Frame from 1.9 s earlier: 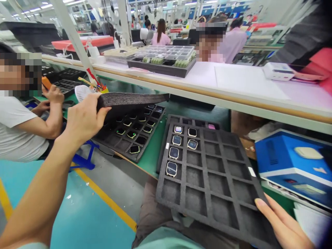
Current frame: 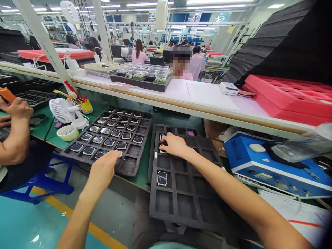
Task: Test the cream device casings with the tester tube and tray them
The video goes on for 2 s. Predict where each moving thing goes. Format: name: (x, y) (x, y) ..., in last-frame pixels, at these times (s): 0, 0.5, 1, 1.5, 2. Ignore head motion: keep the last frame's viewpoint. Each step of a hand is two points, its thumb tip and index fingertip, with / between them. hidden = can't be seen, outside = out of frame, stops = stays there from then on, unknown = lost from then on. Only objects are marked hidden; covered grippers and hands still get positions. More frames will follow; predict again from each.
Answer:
cream watch casing: (163, 148) (164, 148) (162, 147) (135, 147) (135, 150)
cream watch casing: (162, 178) (162, 178) (146, 170) (132, 163) hidden
left hand: (114, 160)/(123, 153) (149, 172)/(147, 169) (165, 180)/(167, 181) (125, 169)/(134, 163) (137, 165)/(138, 159)
right hand: (161, 147)/(162, 143) (166, 153)/(162, 148) (159, 147)/(159, 148) (137, 142)/(136, 144) (172, 137)/(176, 136)

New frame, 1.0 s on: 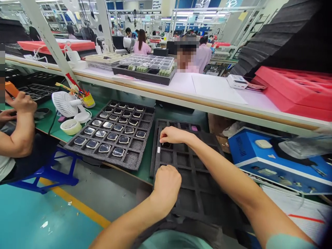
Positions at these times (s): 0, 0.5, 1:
cream watch casing: (164, 142) (138, 141) (137, 144)
cream watch casing: (148, 164) (135, 157) hidden
left hand: (167, 174)/(169, 175) (128, 163)/(136, 157) (140, 159)/(140, 153)
right hand: (161, 142)/(161, 143) (139, 136)/(138, 138) (174, 132)/(179, 130)

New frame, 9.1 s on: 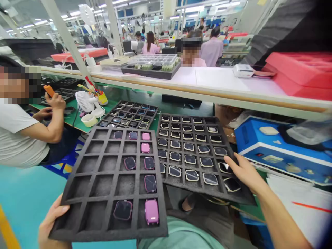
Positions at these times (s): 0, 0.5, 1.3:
black foam tray of purple casings: (117, 176) (177, 159) (192, 162)
left hand: (74, 203)/(72, 179) (143, 175)/(144, 154) (145, 158)/(145, 155)

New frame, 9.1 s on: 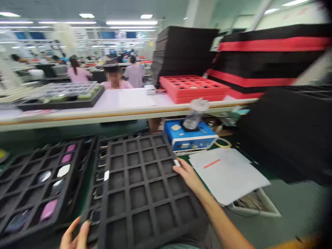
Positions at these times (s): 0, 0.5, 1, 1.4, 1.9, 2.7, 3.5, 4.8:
black foam tray with white labels: (144, 183) (124, 172) (135, 175) (130, 155) (137, 165) (147, 160) stops
cream watch casing: (95, 216) (95, 216) (95, 216) (95, 216) (95, 216) (95, 216) (89, 212) (152, 166)
clear tester tube: hidden (187, 155) (187, 155) (188, 178) (203, 157) (187, 191) (160, 162) (167, 143)
right hand: (171, 167)/(170, 160) (159, 163)/(160, 157) (187, 159)/(192, 154) (178, 163)/(177, 162) (177, 164)/(176, 163) (188, 201)/(184, 209) (152, 164)/(153, 165) (162, 167)/(159, 165)

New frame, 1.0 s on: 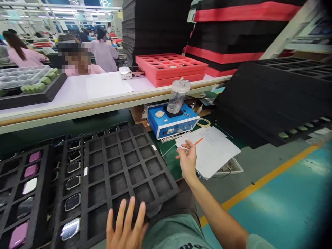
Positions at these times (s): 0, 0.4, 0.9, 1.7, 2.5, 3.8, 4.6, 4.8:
black foam tray with white labels: (123, 173) (113, 155) (124, 163) (134, 155) stops
cream watch casing: (70, 229) (70, 229) (70, 229) (70, 229) (73, 232) (138, 163) stops
clear tester tube: (169, 150) (177, 169) (188, 145) (178, 197) (143, 166) (151, 141) stops
left hand: (135, 218)/(140, 204) (118, 192)/(115, 177) (137, 197)/(141, 182) (152, 204)/(153, 193) (69, 241)/(77, 226) (140, 170)/(137, 163) stops
right hand: (173, 146)/(178, 140) (165, 151)/(164, 151) (164, 153)/(164, 152) (179, 191)/(176, 199) (138, 161)/(139, 160) (150, 161)/(146, 160) stops

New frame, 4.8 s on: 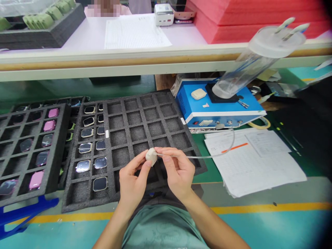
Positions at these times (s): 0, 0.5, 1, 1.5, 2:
cream watch casing: (151, 156) (152, 156) (153, 154) (151, 159) (148, 163)
clear tester tube: (207, 157) (213, 155) (218, 152) (212, 157) (209, 160)

